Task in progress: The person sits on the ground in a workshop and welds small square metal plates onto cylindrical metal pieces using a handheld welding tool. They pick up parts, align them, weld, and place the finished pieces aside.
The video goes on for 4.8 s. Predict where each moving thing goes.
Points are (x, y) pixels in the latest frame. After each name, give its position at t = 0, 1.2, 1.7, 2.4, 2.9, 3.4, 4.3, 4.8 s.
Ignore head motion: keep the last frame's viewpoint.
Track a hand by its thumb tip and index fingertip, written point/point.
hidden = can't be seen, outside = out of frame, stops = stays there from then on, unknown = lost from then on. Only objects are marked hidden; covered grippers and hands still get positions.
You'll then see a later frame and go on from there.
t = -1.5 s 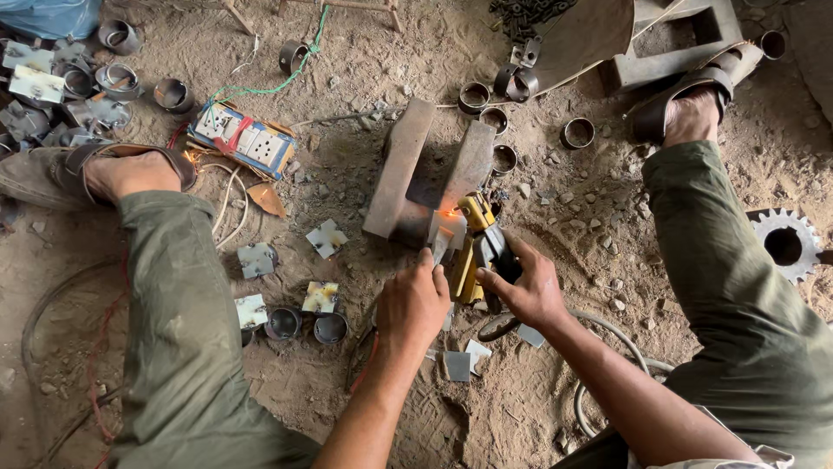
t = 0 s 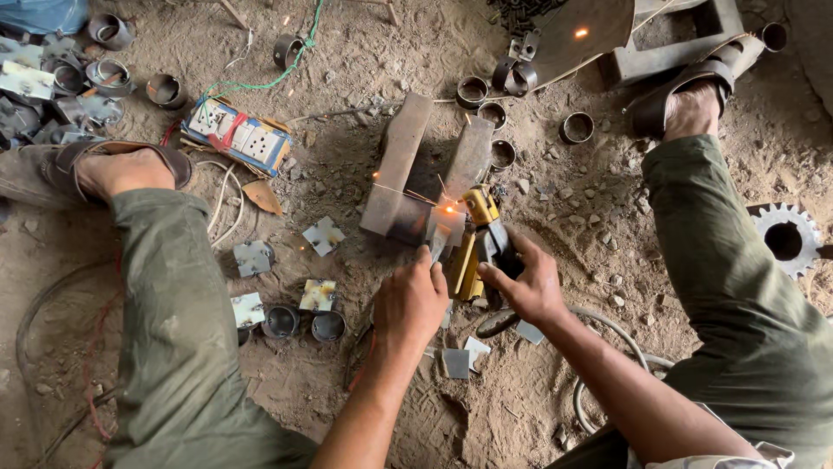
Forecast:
yellow and black welding electrode holder: (492, 234) (496, 228) (507, 265) (500, 262) (501, 261) (511, 248) (483, 243) (467, 241)
flat metal chisel: (436, 246) (437, 242) (439, 250) (441, 253) (428, 266) (439, 258) (434, 254) (434, 249)
left hand: (437, 264)/(424, 252) (437, 266)/(424, 254) (436, 268)/(425, 254) (437, 272)/(425, 257) (438, 283)/(424, 295) (439, 274)/(428, 260) (435, 270)/(420, 255) (435, 269)/(423, 254)
right hand: (483, 269)/(508, 230) (485, 268)/(512, 225) (503, 304)/(527, 259) (490, 300)/(518, 259) (489, 303)/(511, 260) (499, 290)/(523, 249) (486, 282)/(502, 236) (467, 284)/(488, 235)

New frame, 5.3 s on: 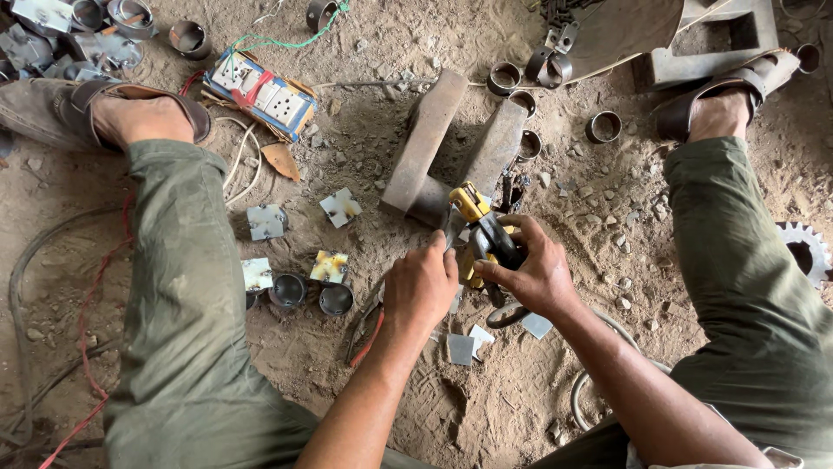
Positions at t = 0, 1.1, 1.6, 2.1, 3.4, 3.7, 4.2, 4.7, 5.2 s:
yellow and black welding electrode holder: (483, 225) (499, 222) (510, 257) stops
flat metal chisel: (452, 231) (449, 232) (433, 232) (425, 232) stops
left hand: (451, 250)/(438, 235) (449, 251)/(435, 240) (433, 246)/(421, 255) (425, 247)/(411, 247) (427, 248)/(413, 250) stops
right hand: (477, 270)/(504, 223) (495, 260)/(519, 220) (503, 295)/(523, 249) (495, 293)/(518, 251) (499, 298)/(510, 270) (494, 295)/(516, 253) stops

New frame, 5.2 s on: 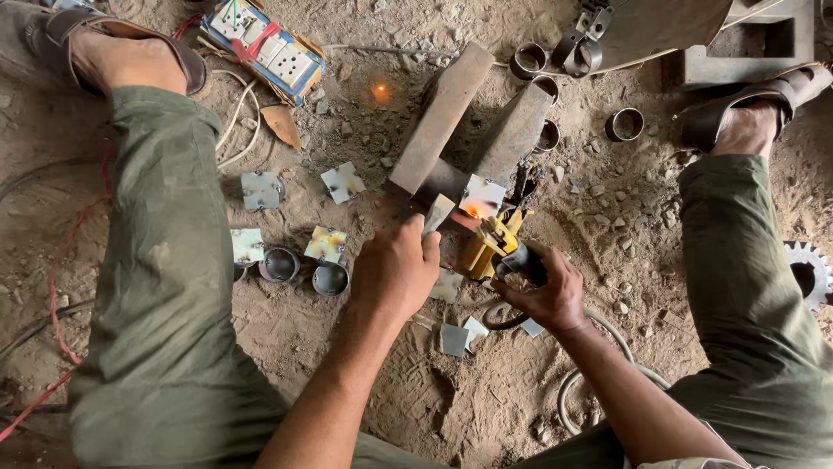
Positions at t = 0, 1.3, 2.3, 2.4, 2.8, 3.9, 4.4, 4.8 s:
yellow and black welding electrode holder: (512, 250) (515, 245) (512, 254) (513, 253) (516, 252) (514, 254) (524, 251) (538, 250)
left hand: (434, 232)/(419, 237) (434, 227)/(419, 227) (426, 239)/(413, 230) (429, 237)/(413, 232) (436, 232)/(420, 231) (428, 252)/(410, 224) (432, 228)/(416, 228) (432, 229)/(417, 223)
right hand: (497, 282)/(525, 243) (498, 277)/(526, 237) (499, 276)/(520, 242) (500, 274)/(521, 244) (498, 282)/(526, 245) (497, 281)/(523, 240) (503, 281)/(534, 246) (520, 280)/(541, 248)

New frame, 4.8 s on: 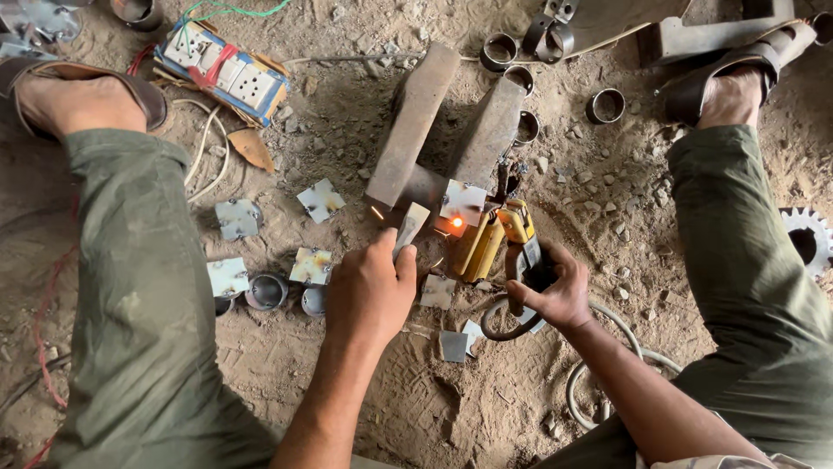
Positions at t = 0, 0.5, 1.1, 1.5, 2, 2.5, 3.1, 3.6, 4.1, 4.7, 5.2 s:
yellow and black welding electrode holder: (526, 248) (514, 250) (511, 247) (517, 251) (544, 243) (577, 233) (573, 235) stops
flat metal chisel: (409, 229) (412, 233) (409, 237) (411, 235) (407, 237) (409, 235) (414, 234) (417, 237) (415, 236) (413, 235) (417, 283)
left hand: (410, 247)/(395, 241) (412, 248)/(397, 242) (410, 255)/(401, 263) (408, 251)/(394, 246) (406, 252)/(392, 246) (408, 251)/(397, 245) (413, 255)/(399, 244) (417, 256)/(404, 249) (413, 251)/(404, 251) (412, 249)/(405, 256) (412, 317)/(405, 332)
right hand: (511, 282)/(529, 244) (497, 283)/(521, 238) (496, 279)/(522, 236) (499, 279)/(521, 237) (526, 271)/(552, 235) (549, 251)/(586, 239) (559, 238)/(588, 218) (549, 234)/(569, 220) (551, 234)/(565, 224) stops

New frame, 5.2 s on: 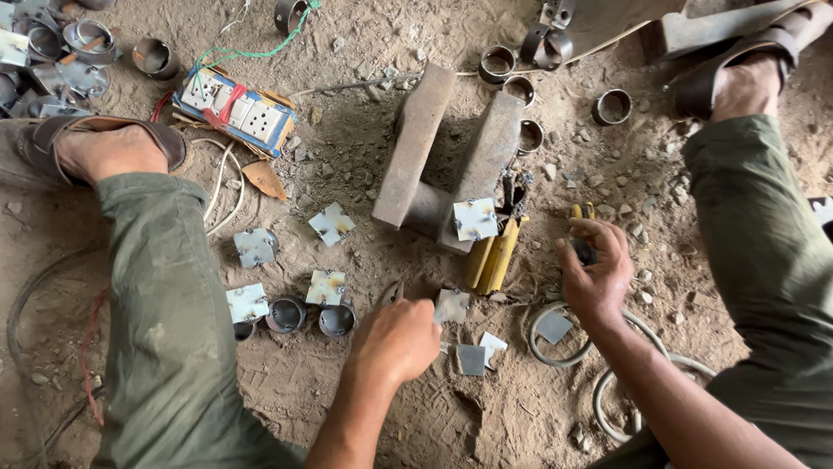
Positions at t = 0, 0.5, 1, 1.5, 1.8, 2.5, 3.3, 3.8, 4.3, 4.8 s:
yellow and black welding electrode holder: (583, 241) (595, 256) stops
flat metal chisel: (429, 296) (436, 333) (428, 331) (428, 331) (428, 331) (428, 331) (452, 317) (435, 286) (440, 298) (439, 297)
red-handled pliers: (393, 297) (393, 297) (384, 308) (379, 301) (374, 305) (425, 299) (510, 249) (505, 237) stops
left hand: (426, 329)/(421, 344) (411, 331)/(411, 318) (387, 314)/(368, 316) (367, 320)/(362, 322) (366, 320)/(358, 322) (417, 290)/(404, 331) (466, 332)/(460, 335) (420, 314)/(428, 273) (413, 318)/(424, 275) (410, 316)/(424, 276)
right hand: (564, 241)/(574, 229) (546, 319)/(542, 285) (543, 326)/(536, 302) (541, 328)/(537, 305) (538, 326)/(533, 302) (502, 339)/(480, 306) (508, 284)/(502, 274) (507, 269)/(507, 264) (512, 270)/(512, 267) (511, 269)/(514, 269)

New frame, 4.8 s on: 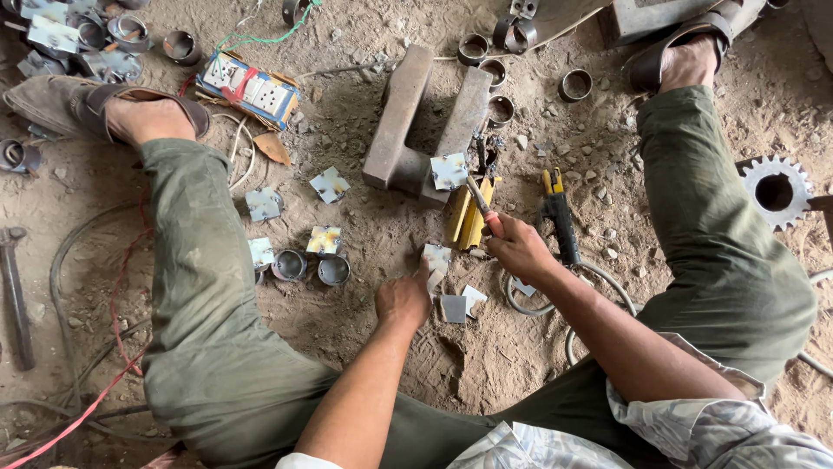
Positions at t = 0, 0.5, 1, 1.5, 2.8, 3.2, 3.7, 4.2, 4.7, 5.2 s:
flat metal chisel: (433, 278) (432, 284) (431, 272) (464, 264) (435, 264) (423, 266) (413, 285) stops
square metal plate on a metal cylinder: (449, 172) (449, 171) (453, 166) (374, 128) hidden hidden hidden hidden hidden hidden
red-handled pliers: (485, 211) (490, 209) (497, 214) (433, 193) hidden (404, 183) (479, 350) (478, 339) (491, 344) (491, 344)
left hand: (406, 290)/(418, 256) (406, 285)/(412, 260) (420, 264)/(415, 252) (459, 254)/(452, 237) (427, 242)/(421, 222) (427, 250)/(422, 230) (344, 252)/(346, 238) (337, 249)/(338, 230) (308, 249)/(307, 228) (232, 236)/(236, 213)
right hand: (493, 240)/(496, 241) (497, 232)/(498, 238) (503, 243)/(500, 242) (456, 225)/(454, 218) outside (462, 192)/(442, 178) (497, 344)/(501, 340) (492, 337)/(495, 333) (465, 303)/(459, 275) (452, 306)/(461, 303)

